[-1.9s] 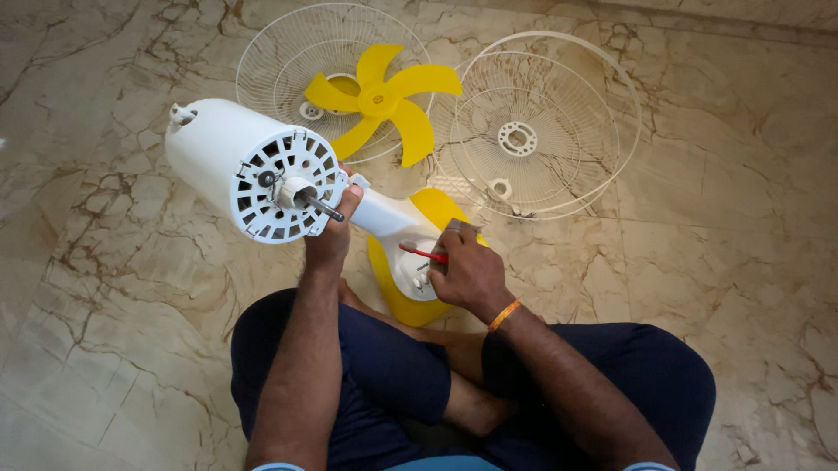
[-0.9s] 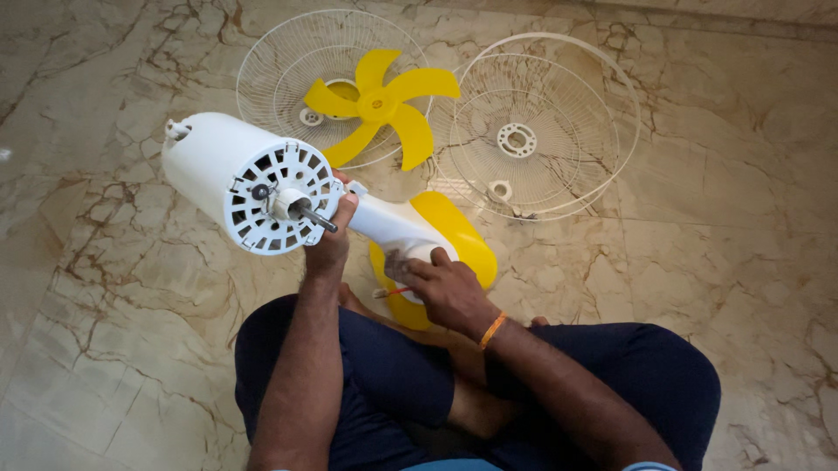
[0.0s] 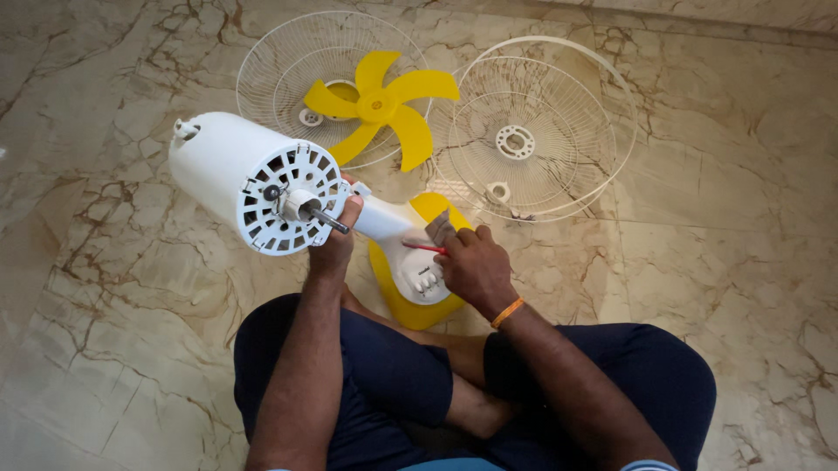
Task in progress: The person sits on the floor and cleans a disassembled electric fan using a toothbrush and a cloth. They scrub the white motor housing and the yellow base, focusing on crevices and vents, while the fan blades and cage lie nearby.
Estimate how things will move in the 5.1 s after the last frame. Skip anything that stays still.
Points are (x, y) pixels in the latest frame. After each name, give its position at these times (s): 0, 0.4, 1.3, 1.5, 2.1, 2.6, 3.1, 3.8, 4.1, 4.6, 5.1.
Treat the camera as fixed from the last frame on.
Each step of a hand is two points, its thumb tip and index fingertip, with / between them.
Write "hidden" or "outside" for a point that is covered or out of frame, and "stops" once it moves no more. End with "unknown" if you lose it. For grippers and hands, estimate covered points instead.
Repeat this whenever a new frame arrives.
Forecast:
red toothbrush: (439, 250) (425, 264) (441, 283) (439, 271) (415, 320) (465, 236) (413, 282) (487, 229) (495, 217) (558, 193) (495, 269)
small gray-brown cloth: (441, 229) (426, 245) (442, 285) (437, 273) (416, 292) (460, 235) (420, 258) (468, 236) (479, 228) (527, 216) (525, 218)
left hand: (356, 202)/(347, 182) (353, 200)/(345, 180) (347, 199)/(335, 177) (346, 199)/(337, 178) (345, 198)/(334, 178) (335, 199)/(322, 179) (340, 200)/(328, 180) (343, 206)/(330, 184) (343, 207)/(325, 182) (341, 201)/(319, 175) (338, 201)/(325, 177)
right hand: (437, 261)/(447, 250) (432, 274)/(425, 261) (448, 297)/(442, 283) (432, 285)/(436, 267) (419, 315)/(420, 309) (468, 251)/(468, 242) (430, 286)/(423, 274) (486, 243)/(485, 231) (501, 236)/(500, 223) (550, 203)/(555, 196) (505, 272)/(500, 261)

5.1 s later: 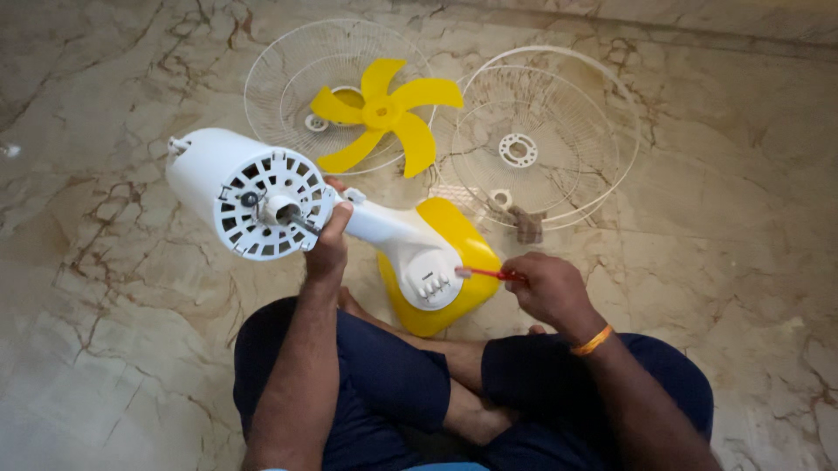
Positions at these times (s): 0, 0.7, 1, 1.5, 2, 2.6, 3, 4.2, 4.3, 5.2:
red toothbrush: (499, 275) (465, 264) (482, 267) (487, 267) (486, 263) (487, 251) (479, 257) (471, 272) (477, 274) (468, 273)
right hand: (509, 278)/(504, 267) (488, 286)/(469, 263) (495, 283)/(493, 274) (503, 281)/(499, 274) (505, 279)/(499, 271) (500, 265)/(497, 255) (496, 271)/(491, 264) (486, 285)/(492, 279) (490, 286)/(497, 281) (477, 287)/(482, 282)

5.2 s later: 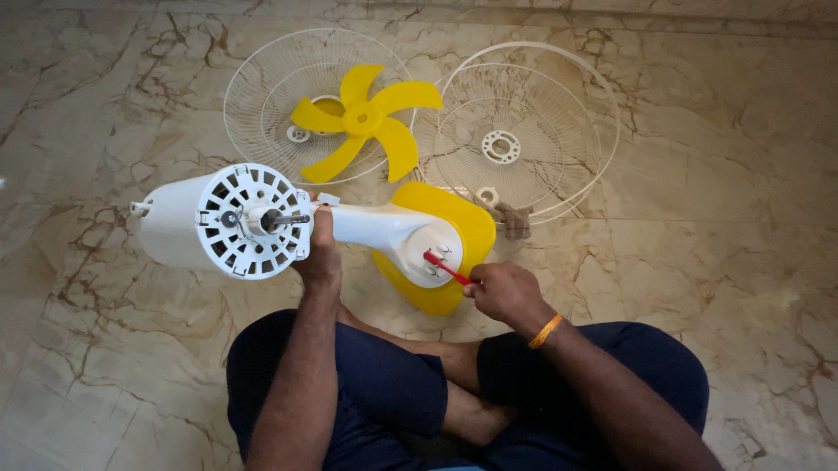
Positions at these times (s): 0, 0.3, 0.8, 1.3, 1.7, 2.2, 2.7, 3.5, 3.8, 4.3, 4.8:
red toothbrush: (457, 276) (469, 287) (465, 287) (462, 286) (480, 269) (478, 272) (487, 256) (484, 255) (474, 254) (478, 252) (468, 251)
right hand: (467, 290)/(472, 284) (479, 296)/(487, 293) (473, 297)/(483, 294) (469, 298)/(477, 294) (492, 279)/(491, 278) (493, 281)/(491, 281) (500, 265)/(498, 264) (497, 265)/(489, 253) (487, 266)/(479, 255) (492, 264)/(485, 252) (483, 251)/(471, 250)

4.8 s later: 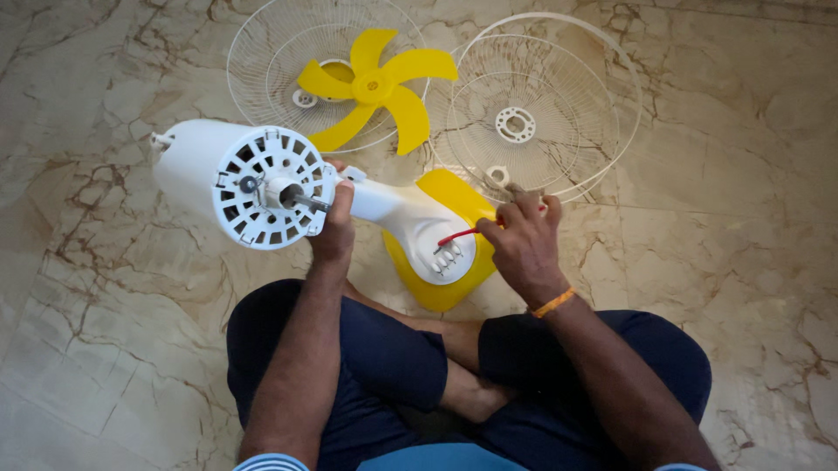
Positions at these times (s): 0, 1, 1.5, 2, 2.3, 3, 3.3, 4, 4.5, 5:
white fan body with yellow base: (359, 199) (366, 204) (366, 204) (365, 202) (359, 198) (334, 194) (336, 195) (343, 196) stops
red toothbrush: (479, 230) (461, 241) (474, 233) (459, 247) (456, 248) (474, 237) (483, 238) (483, 244) (482, 247) (505, 238)
left hand: (344, 186)/(335, 167) (353, 191)/(347, 173) (351, 189)/(349, 174) (349, 189)/(344, 171) (341, 182)/(335, 168) (316, 173)/(302, 168) (319, 173)/(303, 169) (326, 172)/(310, 167) (329, 174)/(312, 166) (330, 180)/(316, 166)
right hand: (495, 231)/(482, 229) (468, 244)/(459, 243) (490, 230)/(478, 230) (478, 247)/(465, 244) (478, 254)/(464, 247) (503, 255)/(489, 240) (510, 257)/(500, 242) (509, 259)/(506, 253) (504, 259)/(504, 247) (527, 247)/(525, 237)

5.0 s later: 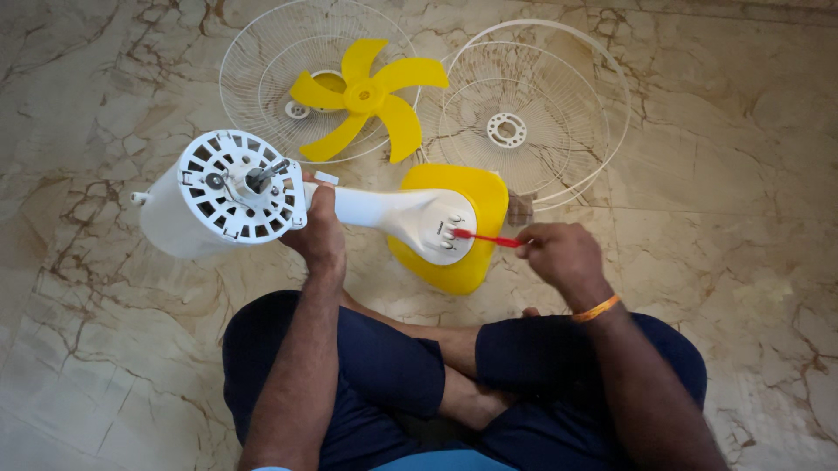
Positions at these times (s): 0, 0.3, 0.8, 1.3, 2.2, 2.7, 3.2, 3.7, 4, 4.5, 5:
red toothbrush: (499, 241) (481, 242) (473, 243) (495, 238) (497, 229) (503, 234) (499, 238) (492, 252) (495, 241) (497, 243) (479, 232)
right hand: (520, 249)/(519, 240) (502, 253)/(503, 244) (492, 256)/(488, 246) (516, 243)/(513, 235) (513, 236)/(513, 229) (519, 243)/(517, 239) (513, 256)/(517, 248) (511, 266)/(516, 258) (513, 256)/(517, 251) (514, 256)/(520, 250) (495, 247)/(499, 237)

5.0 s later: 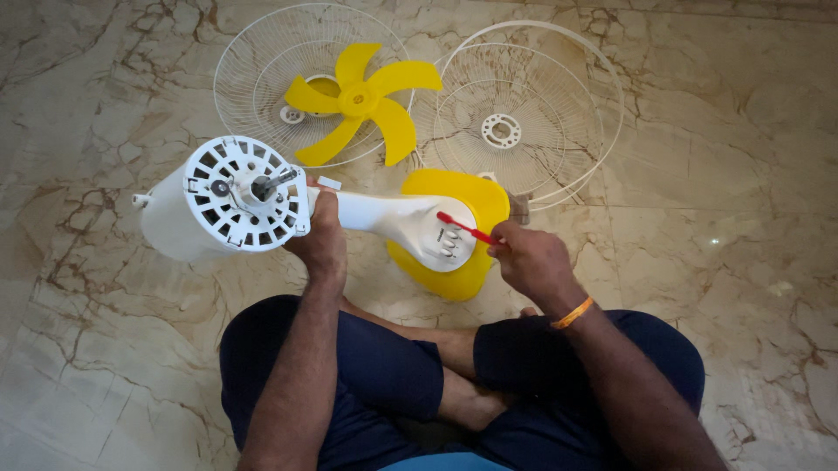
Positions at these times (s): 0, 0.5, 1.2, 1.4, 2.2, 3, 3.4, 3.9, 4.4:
red toothbrush: (477, 233) (467, 258) (468, 244) (467, 253) (484, 252) (481, 260) (475, 264) (479, 259) (482, 258)
right hand: (493, 248)/(496, 238) (482, 265)/(487, 260) (483, 257)/(486, 254) (480, 262)/(484, 259) (502, 260)/(505, 252) (502, 272)/(509, 261) (495, 277)/(501, 265) (499, 266)/(506, 257) (507, 259)/(508, 254)

